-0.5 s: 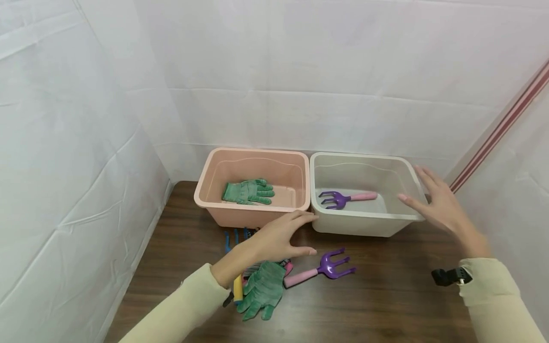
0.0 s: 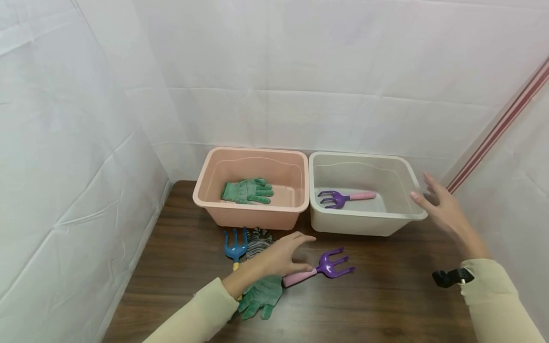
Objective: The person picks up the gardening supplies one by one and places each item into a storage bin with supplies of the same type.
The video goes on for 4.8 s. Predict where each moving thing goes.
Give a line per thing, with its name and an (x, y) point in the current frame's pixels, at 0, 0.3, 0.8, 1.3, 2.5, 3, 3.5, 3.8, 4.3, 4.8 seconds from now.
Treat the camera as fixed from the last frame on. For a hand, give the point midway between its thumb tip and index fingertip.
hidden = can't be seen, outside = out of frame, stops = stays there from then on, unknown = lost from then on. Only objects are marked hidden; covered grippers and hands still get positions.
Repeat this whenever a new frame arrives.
purple hand rake with pink handle: (320, 269) (320, 269) (320, 269) (320, 269) (321, 268) (321, 268) (323, 268) (325, 262) (328, 254) (332, 244)
left hand: (307, 248) (305, 255) (305, 262) (303, 266) (306, 269) (304, 269) (305, 266) (307, 259) (309, 251) (313, 242)
right hand: (407, 182) (412, 185) (411, 192) (408, 197) stops

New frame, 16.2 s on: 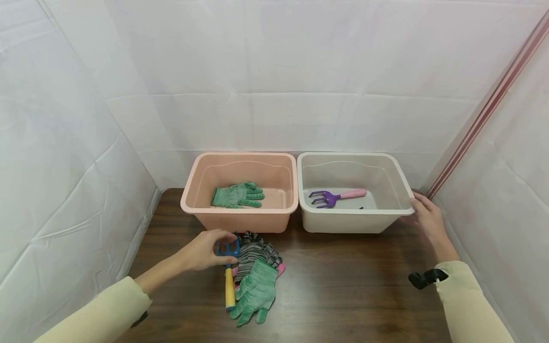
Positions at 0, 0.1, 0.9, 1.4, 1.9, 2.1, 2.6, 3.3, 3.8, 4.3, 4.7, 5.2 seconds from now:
blue hand rake with yellow handle: (229, 271) (229, 271) (229, 270) (229, 270) (229, 271) (228, 271) (224, 268) (221, 265) (219, 265) (218, 264) (229, 253) (244, 246)
left hand: (234, 245) (231, 247) (225, 270) (227, 273) (228, 273) (227, 272) (219, 270) (215, 267) (213, 265) (213, 262) (221, 253) (237, 245)

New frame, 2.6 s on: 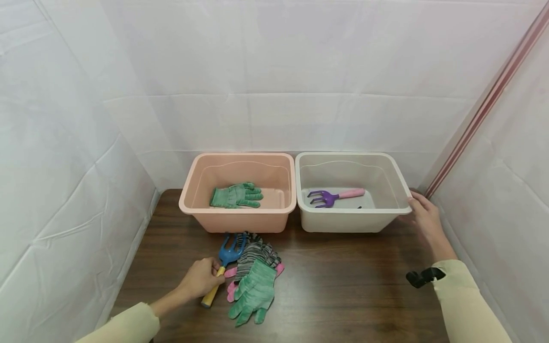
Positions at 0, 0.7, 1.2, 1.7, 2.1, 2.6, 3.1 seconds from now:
blue hand rake with yellow handle: (223, 268) (220, 265) (218, 265) (217, 264) (227, 253) (243, 246) (257, 241)
left hand: (218, 270) (214, 267) (212, 265) (212, 262) (220, 253) (235, 244) (248, 240)

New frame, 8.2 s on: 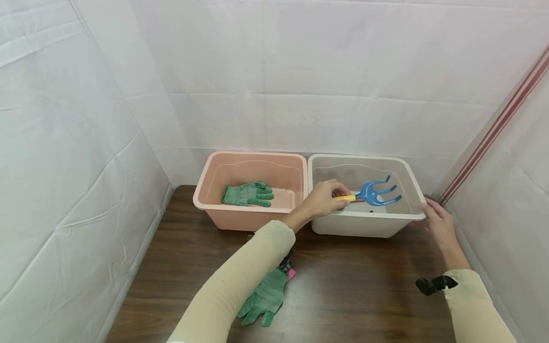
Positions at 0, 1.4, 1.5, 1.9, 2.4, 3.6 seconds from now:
left hand: (341, 198) (343, 196) (343, 196) (342, 196) (343, 195) (333, 187)

